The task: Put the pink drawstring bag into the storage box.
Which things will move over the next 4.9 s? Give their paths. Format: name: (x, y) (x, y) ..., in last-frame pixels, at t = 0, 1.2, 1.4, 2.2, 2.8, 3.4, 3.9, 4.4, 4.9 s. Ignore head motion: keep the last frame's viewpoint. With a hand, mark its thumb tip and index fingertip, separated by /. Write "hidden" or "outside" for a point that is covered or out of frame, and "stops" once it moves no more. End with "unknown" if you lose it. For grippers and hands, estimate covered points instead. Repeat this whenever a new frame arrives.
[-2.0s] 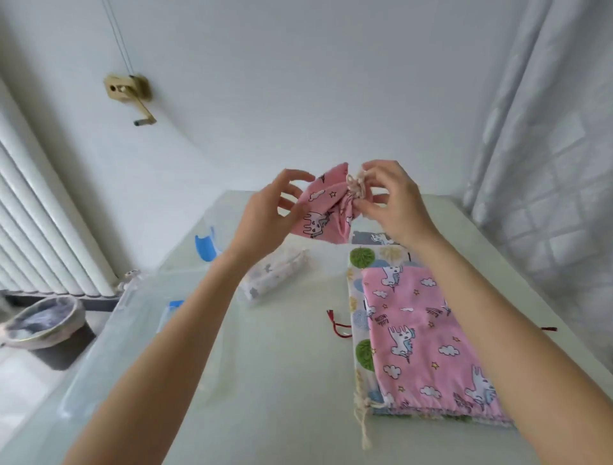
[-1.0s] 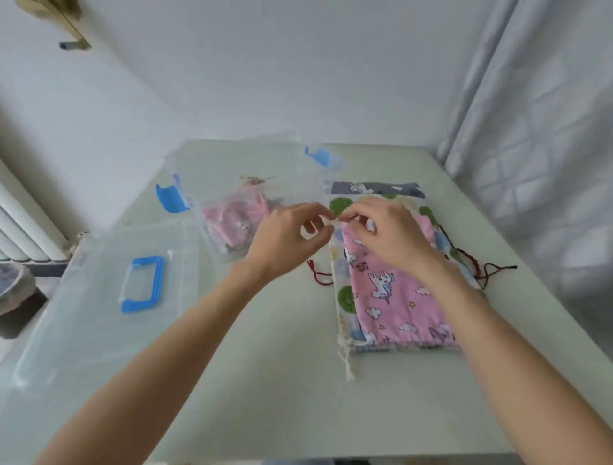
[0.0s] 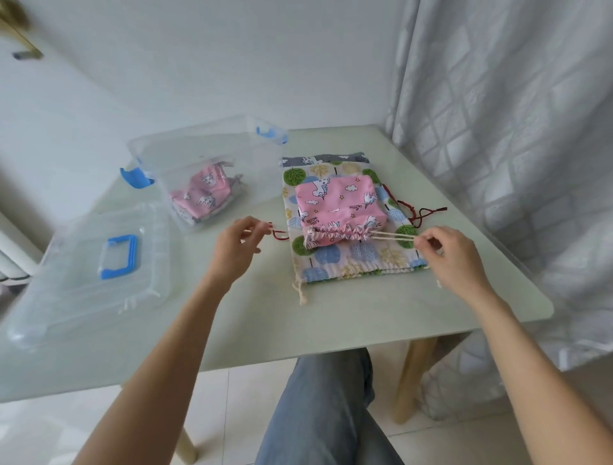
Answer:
pink unicorn drawstring bag: (339, 208) (335, 212) (335, 213) (336, 215) (332, 208) (327, 202) (330, 200) (333, 196) (335, 193)
left hand: (264, 223)/(270, 232) (307, 247)/(301, 246) (305, 249)/(298, 251) (310, 264)/(308, 256) (313, 257)/(310, 258) (296, 257)/(298, 257) (302, 222)/(303, 223) (340, 232)/(346, 215) (352, 218)/(352, 217)
right hand: (415, 238)/(417, 246) (351, 249)/(357, 253) (354, 252)/(358, 258) (360, 260)/(363, 254) (337, 226)/(336, 243) (318, 213)/(292, 201) (303, 244)/(304, 234) (344, 226)/(337, 222) (367, 210)/(358, 205)

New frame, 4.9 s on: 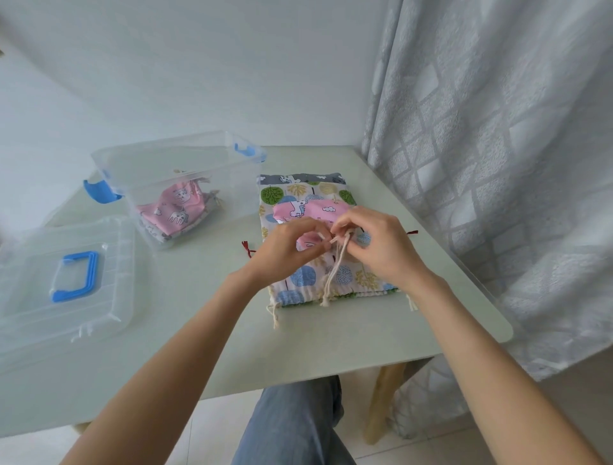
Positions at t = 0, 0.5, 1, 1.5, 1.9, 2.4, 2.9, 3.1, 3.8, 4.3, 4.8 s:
pink unicorn drawstring bag: (312, 216) (305, 211) (318, 220) (316, 226) (318, 240) (316, 238) (317, 240) (315, 234) (313, 234) (316, 232) (315, 228)
left hand: (329, 243)/(329, 242) (315, 235)/(318, 216) (308, 215)/(317, 224) (274, 248)/(273, 257) (293, 272)/(292, 250) (309, 290)/(310, 281) (316, 292)/(309, 288) (319, 290)/(313, 287) (299, 287)/(314, 267) (318, 271)/(320, 251) (313, 255)/(313, 255)
right hand: (344, 236)/(335, 231) (321, 222)/(323, 221) (327, 234)/(321, 231) (357, 254)/(354, 248) (379, 262)/(363, 258) (345, 290)/(346, 292) (351, 277)/(359, 289) (334, 254)/(323, 259) (308, 269)/(311, 268) (313, 259)/(316, 269) (320, 256)/(320, 266)

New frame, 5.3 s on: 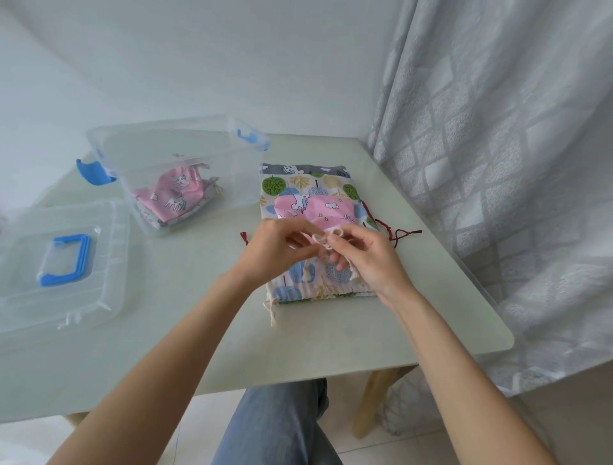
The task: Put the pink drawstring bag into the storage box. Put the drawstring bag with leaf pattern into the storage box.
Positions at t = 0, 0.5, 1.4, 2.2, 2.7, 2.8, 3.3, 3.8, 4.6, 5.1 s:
pink unicorn drawstring bag: (316, 213) (314, 205) (323, 211) (316, 220) (312, 218) (313, 217) (320, 226) (263, 145) (179, 195) (179, 195)
left hand: (323, 251)/(325, 239) (332, 229)/(335, 231) (325, 225)/(325, 221) (296, 234)/(295, 233) (293, 190)/(299, 186) (296, 186)/(300, 179) (316, 214)/(303, 186) (241, 111)/(230, 119) (154, 111)/(152, 111) (280, 251)/(276, 234)
right hand: (328, 236)/(323, 240) (333, 229)/(332, 225) (335, 224)/(341, 223) (340, 252)/(350, 254) (335, 223)/(340, 226) (345, 206)/(348, 211) (313, 208)/(321, 190) (267, 116)/(265, 103) (177, 128)/(176, 123) (313, 242)/(309, 241)

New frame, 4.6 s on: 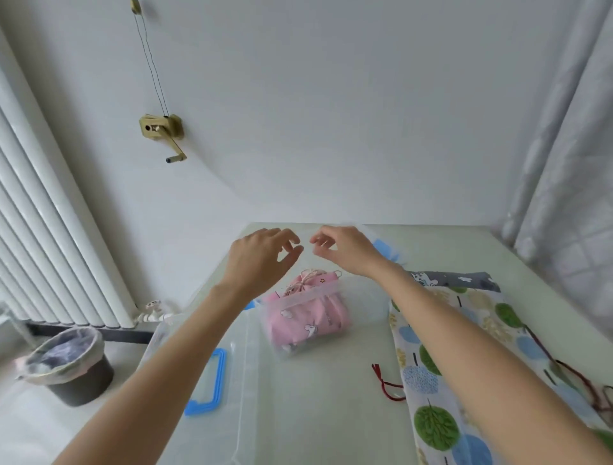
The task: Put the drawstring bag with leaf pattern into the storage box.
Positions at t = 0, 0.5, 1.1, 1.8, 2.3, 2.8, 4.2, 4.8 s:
leaf-pattern drawstring bag: (474, 369) (474, 369) (481, 379) (496, 368) (473, 366) (466, 361) stops
left hand: (302, 243)/(298, 241) (442, 425)/(428, 390) outside (399, 386)/(439, 406) (380, 376)/(384, 407) (424, 452)/(412, 425) (440, 358)/(426, 337) (447, 358)/(442, 348)
right hand: (314, 250)/(313, 244) (484, 412)/(475, 407) outside outside outside outside (462, 366)/(465, 362) (457, 361)/(454, 358)

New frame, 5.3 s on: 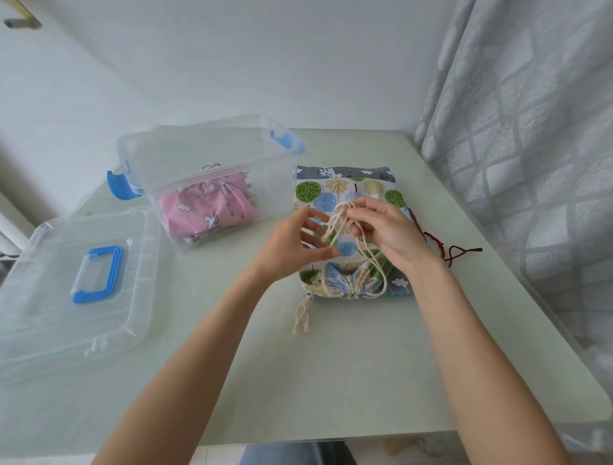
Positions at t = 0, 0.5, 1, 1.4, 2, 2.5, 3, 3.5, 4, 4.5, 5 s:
leaf-pattern drawstring bag: (347, 234) (346, 229) (345, 230) (344, 219) (348, 220) (346, 219) (343, 217) (344, 217) (350, 225) stops
left hand: (339, 250)/(332, 222) (312, 220)/(321, 216) (308, 219)/(309, 218) (255, 202)/(255, 207) (317, 242)/(321, 238) (310, 234)/(314, 237) (310, 240)/(317, 241) (295, 223)/(297, 245) (325, 272)/(342, 245) (349, 263)/(361, 237) (343, 237)/(344, 231)
right hand: (345, 213)/(339, 214) (338, 226)/(340, 221) (352, 210)/(350, 206) (412, 196)/(396, 199) (387, 220)/(395, 225) (355, 233)/(356, 236) (357, 222)/(373, 238) (338, 229)/(324, 222) (343, 243)/(342, 252) (347, 247)/(343, 259) (351, 241)/(340, 256)

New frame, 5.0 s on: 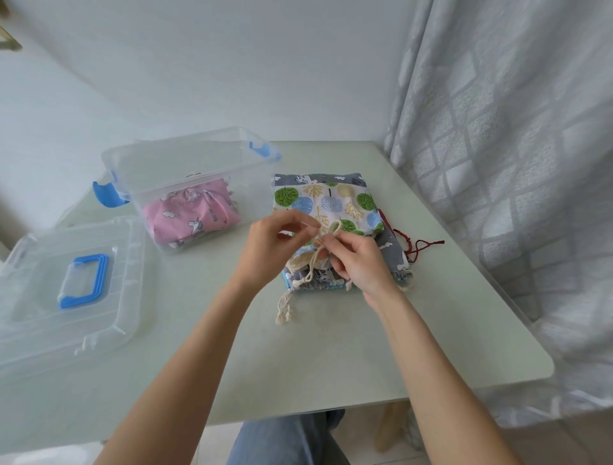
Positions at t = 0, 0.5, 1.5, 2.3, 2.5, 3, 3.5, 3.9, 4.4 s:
left hand: (317, 230)/(318, 225) (324, 253)/(331, 240) (333, 236)/(329, 240) (325, 236)/(334, 227) (321, 237)/(330, 232) (301, 234)/(310, 229) (291, 238)/(297, 232) (300, 244)/(312, 228) (305, 215)/(290, 192)
right hand: (324, 235)/(316, 249) (326, 240)/(324, 246) (342, 223)/(341, 218) (340, 239)/(345, 241) (337, 243)/(341, 240) (349, 242)/(348, 235) (358, 251)/(361, 257) (346, 290)/(360, 226) (329, 193)/(335, 181)

